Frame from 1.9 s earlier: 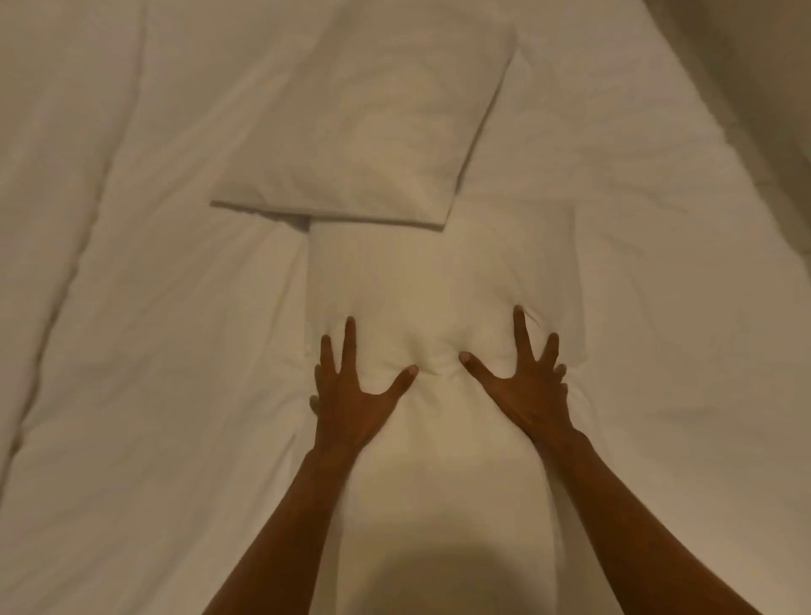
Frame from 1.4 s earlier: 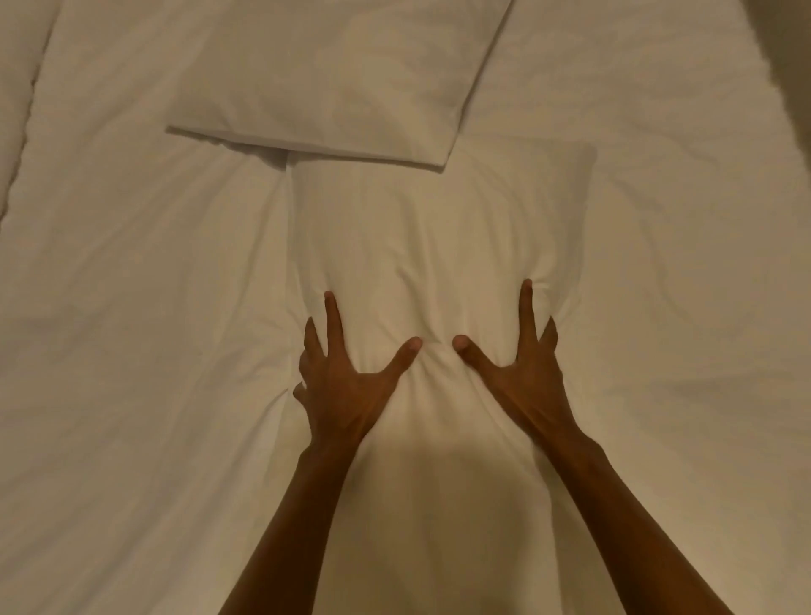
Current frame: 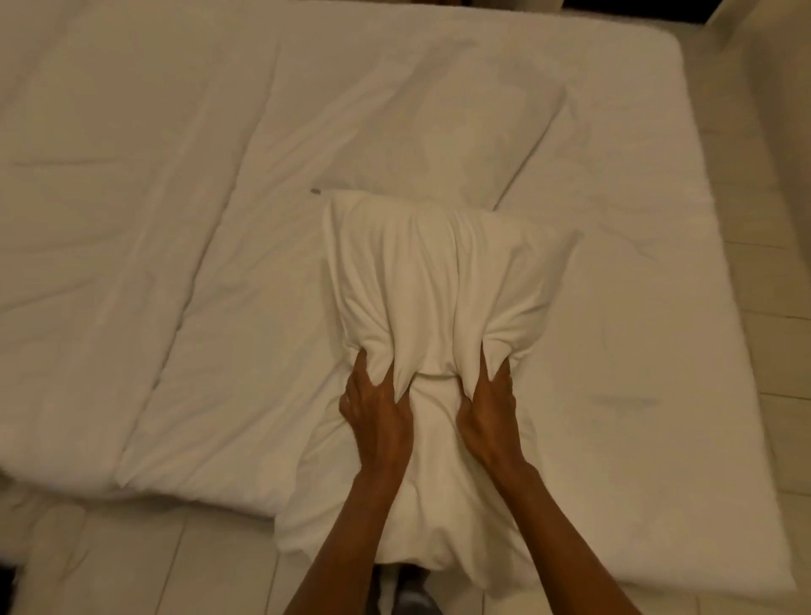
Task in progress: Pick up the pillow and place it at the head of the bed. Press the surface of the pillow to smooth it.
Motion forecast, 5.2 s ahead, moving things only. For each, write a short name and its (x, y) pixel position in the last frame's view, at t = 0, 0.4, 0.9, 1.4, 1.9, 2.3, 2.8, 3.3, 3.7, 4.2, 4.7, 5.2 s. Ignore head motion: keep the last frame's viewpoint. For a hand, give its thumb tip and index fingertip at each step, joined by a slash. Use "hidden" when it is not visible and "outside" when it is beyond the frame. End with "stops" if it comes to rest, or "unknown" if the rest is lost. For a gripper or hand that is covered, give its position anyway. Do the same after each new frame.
white pillow: (435, 393) (339, 354) outside outside outside outside outside outside (63, 239) (75, 252) (76, 244) (76, 244)
left hand: (393, 393)/(392, 359) (239, 362)/(199, 306) unknown
right hand: (475, 395)/(479, 334) (371, 331)/(370, 231) unknown

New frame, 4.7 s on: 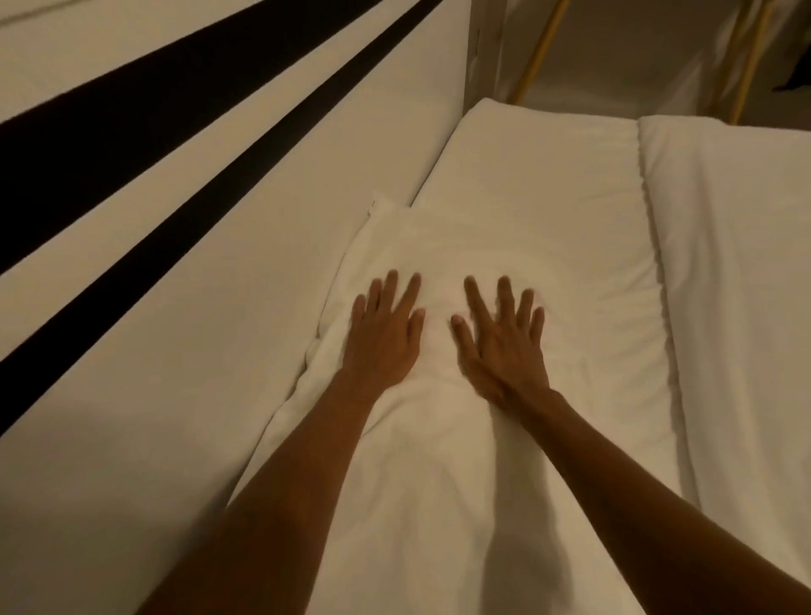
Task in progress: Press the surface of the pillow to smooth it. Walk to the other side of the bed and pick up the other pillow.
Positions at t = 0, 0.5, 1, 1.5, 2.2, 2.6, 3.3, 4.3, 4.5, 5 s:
left hand: (419, 316)/(415, 279) (431, 270)/(432, 238) (407, 368)/(397, 322) (378, 444)/(375, 387) outside/(317, 542) outside unknown
right hand: (463, 324)/(480, 282) (490, 296)/(509, 265) (467, 370)/(515, 331) (463, 433)/(513, 385) outside/(486, 560) outside unknown

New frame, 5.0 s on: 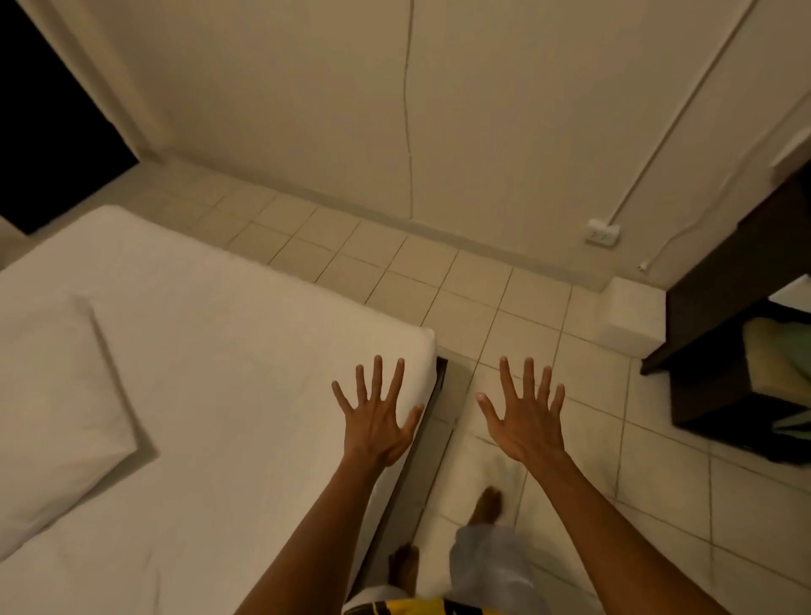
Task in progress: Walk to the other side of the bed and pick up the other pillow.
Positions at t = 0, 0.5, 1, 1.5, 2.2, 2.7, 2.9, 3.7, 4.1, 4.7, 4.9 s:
left hand: (422, 397)/(399, 355) (499, 251)/(476, 227) (458, 172)/(436, 157) (377, 125)/(348, 130) (275, 129)/(251, 136) (205, 108)/(184, 117) (178, 90)/(160, 102) (68, 88)/(52, 103) (13, 94)/outside outside outside
right hand: (486, 388)/(511, 353) (549, 243)/(558, 222) (497, 155)/(500, 138) (404, 110)/(397, 101) (293, 99)/(284, 99) (220, 94)/(212, 89) (193, 85)/(184, 81) (76, 79)/(64, 77) (9, 80)/outside outside outside

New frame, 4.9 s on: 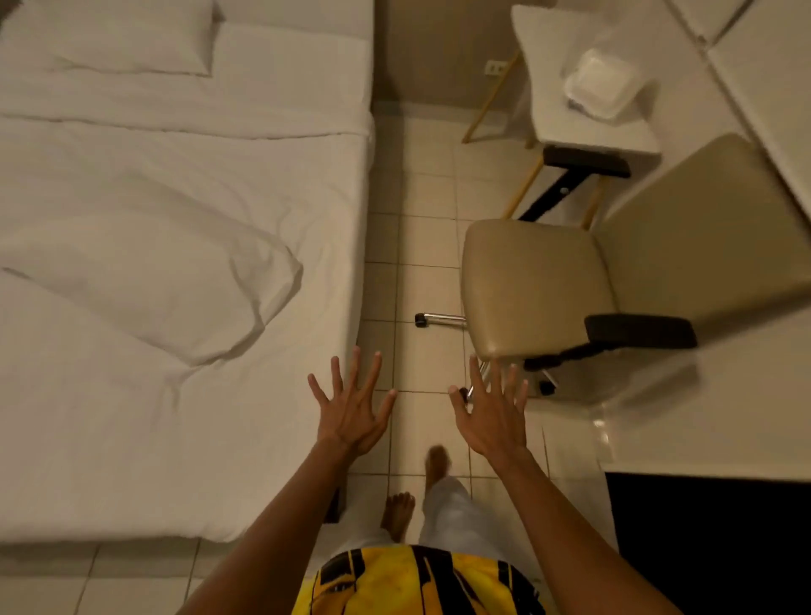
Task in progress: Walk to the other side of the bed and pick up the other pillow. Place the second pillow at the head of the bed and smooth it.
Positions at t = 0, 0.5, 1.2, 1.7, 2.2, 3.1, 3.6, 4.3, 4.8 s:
white pillow: (152, 266) (152, 266) (152, 266) (152, 266) (171, 256) (171, 263) (174, 259) (108, 137) outside
left hand: (393, 389)/(375, 350) (348, 313)/(320, 293) (244, 255)/(219, 257) (143, 249)/(108, 254) (147, 247)/(93, 259) (147, 261)/(110, 268) (142, 263)/(129, 260) (47, 129)/(26, 136) outside
right hand: (455, 386)/(477, 354) (400, 278)/(405, 252) (301, 209)/(297, 190) (172, 204)/(167, 182) (161, 232)/(160, 203) (165, 245)/(163, 212) (168, 231)/(163, 220) (89, 81)/(64, 60) outside

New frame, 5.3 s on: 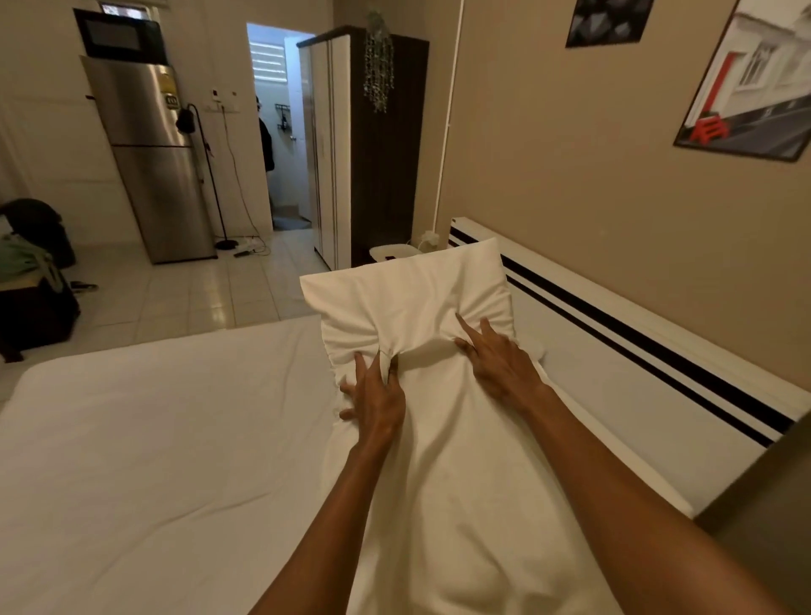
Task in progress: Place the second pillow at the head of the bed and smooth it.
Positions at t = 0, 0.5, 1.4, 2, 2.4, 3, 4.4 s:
white pillow: (437, 399) (544, 386) (609, 377) (593, 395) (588, 431) (600, 427) (600, 427)
left hand: (391, 363)/(384, 352) (500, 363)/(490, 356) (578, 376)/(559, 376) (568, 397)/(553, 400) (572, 435)/(552, 428) (573, 424)/(553, 417) (614, 473)/(580, 466)
right hand: (466, 339)/(462, 311) (560, 348)/(551, 333) (606, 357)/(592, 352) (589, 381)/(579, 376) (586, 422)/(580, 409) (590, 419)/(586, 401) (622, 448)/(619, 427)

